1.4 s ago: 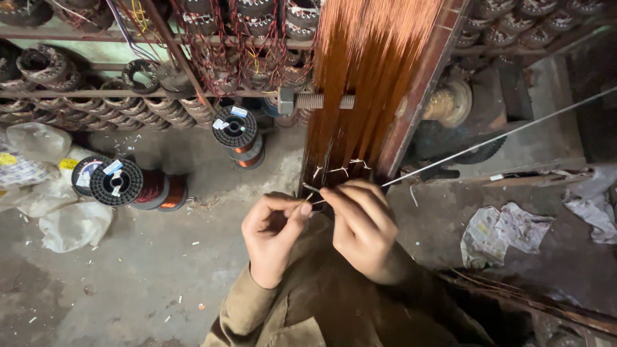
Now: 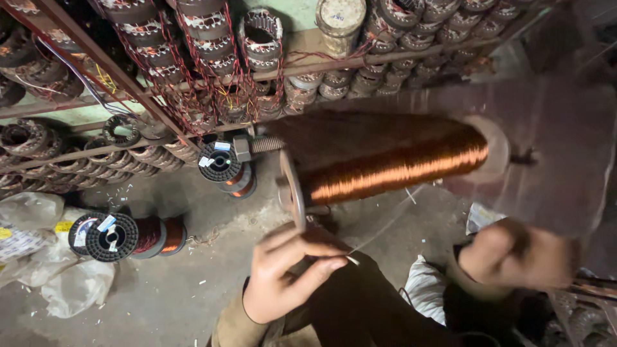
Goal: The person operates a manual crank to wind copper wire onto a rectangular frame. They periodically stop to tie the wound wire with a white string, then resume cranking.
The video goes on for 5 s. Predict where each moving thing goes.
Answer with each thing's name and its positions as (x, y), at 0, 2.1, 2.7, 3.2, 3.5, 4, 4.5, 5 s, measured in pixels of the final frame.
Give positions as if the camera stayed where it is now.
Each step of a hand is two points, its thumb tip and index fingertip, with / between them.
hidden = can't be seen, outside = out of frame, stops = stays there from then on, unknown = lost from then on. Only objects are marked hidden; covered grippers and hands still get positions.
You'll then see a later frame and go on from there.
rectangular winding frame with copper coil: (405, 159) (328, 83) (354, 59) (391, 53) (393, 55) (407, 56) (407, 56) (424, 49)
left hand: (336, 266)/(324, 253) outside (342, 25)/outside (362, 61)/outside (366, 64)/(364, 8) (374, 67)/(374, 17) (376, 66)/(376, 11) (428, 60)/(399, 24)
right hand: (490, 191)/(508, 171) (453, 32)/outside (486, 8)/outside (494, 33)/outside (488, 51)/outside (559, 21)/outside outside outside

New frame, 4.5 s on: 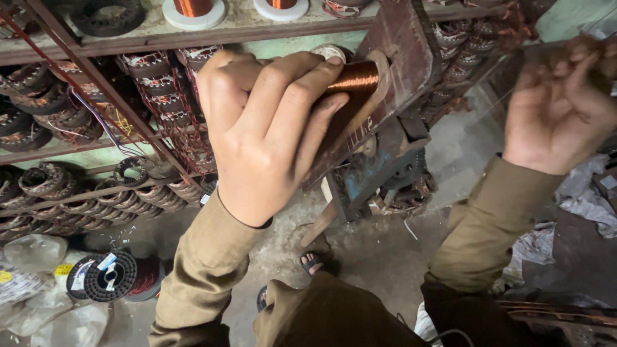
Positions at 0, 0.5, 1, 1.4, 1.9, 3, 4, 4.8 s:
rectangular winding frame with copper coil: (364, 96) (377, 92) (293, 165) stops
left hand: (331, 99)/(324, 65) (365, 95)/(341, 73) (211, 59)/(208, 53) (138, 202)/(144, 201) (281, 257)/(298, 255) (265, 157)/(257, 161) (293, 323)/(291, 317) outside
right hand: (557, 76)/(582, 61) (552, 75)/(574, 57) (447, 138)/(454, 123) (373, 216)/(374, 203) (336, 258)/(341, 227) (377, 287)/(367, 280) (304, 260)/(274, 266) outside

